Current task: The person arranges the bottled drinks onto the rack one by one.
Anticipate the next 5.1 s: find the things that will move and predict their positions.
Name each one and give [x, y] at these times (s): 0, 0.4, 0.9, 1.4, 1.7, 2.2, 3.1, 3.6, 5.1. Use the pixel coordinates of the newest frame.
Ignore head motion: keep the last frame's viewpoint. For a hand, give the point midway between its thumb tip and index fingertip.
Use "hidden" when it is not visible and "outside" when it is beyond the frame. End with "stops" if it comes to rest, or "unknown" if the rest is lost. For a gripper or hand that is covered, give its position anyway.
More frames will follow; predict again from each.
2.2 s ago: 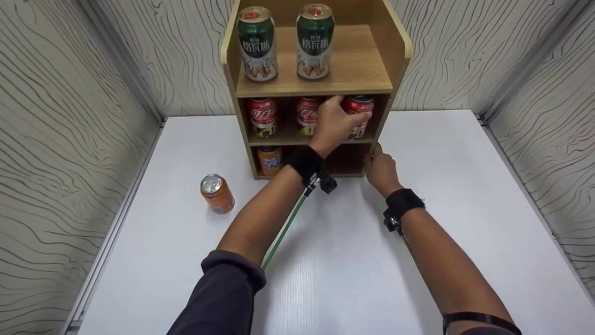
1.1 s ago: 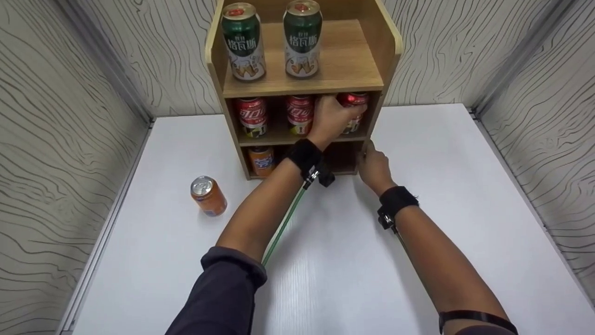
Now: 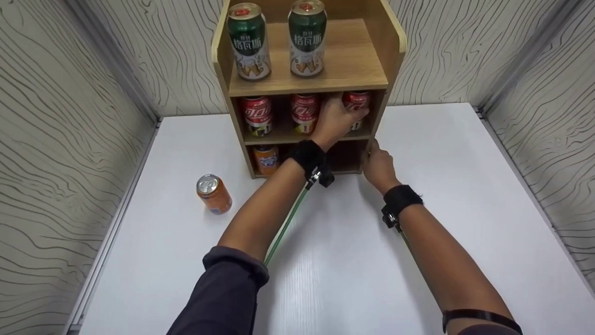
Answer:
left hand: [366, 105] [366, 104] [361, 110] [357, 113] [355, 115] [356, 129] [331, 152] [304, 164] [215, 191]

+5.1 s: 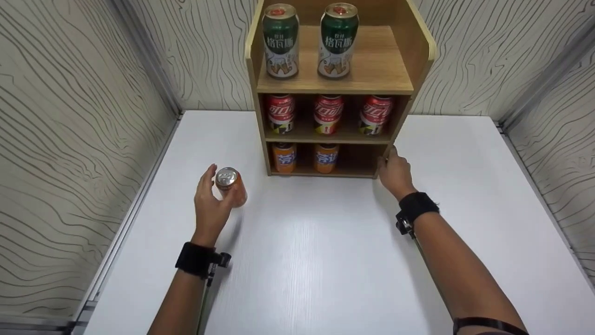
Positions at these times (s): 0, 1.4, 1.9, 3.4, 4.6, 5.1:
orange Fanta can: [232, 188] [239, 187] [272, 185] [318, 202] [321, 212] [318, 212]
left hand: [233, 184] [248, 184] [285, 186] [332, 201] [338, 214] [334, 216]

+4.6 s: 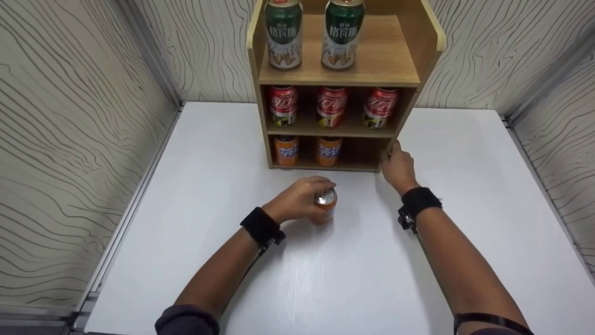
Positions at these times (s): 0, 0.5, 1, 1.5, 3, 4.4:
orange Fanta can: [324, 206] [321, 205] [322, 203] [322, 201] [321, 199] [332, 178]
left hand: [340, 209] [336, 210] [339, 208] [337, 205] [332, 200] [342, 181]

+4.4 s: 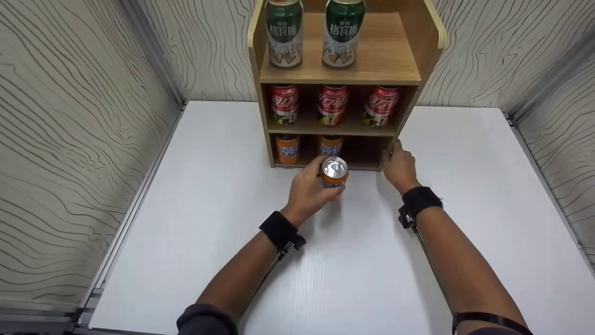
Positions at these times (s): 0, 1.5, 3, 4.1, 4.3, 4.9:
orange Fanta can: [333, 177] [370, 155] stops
left hand: [343, 180] [380, 158] [380, 149] [378, 148] unknown

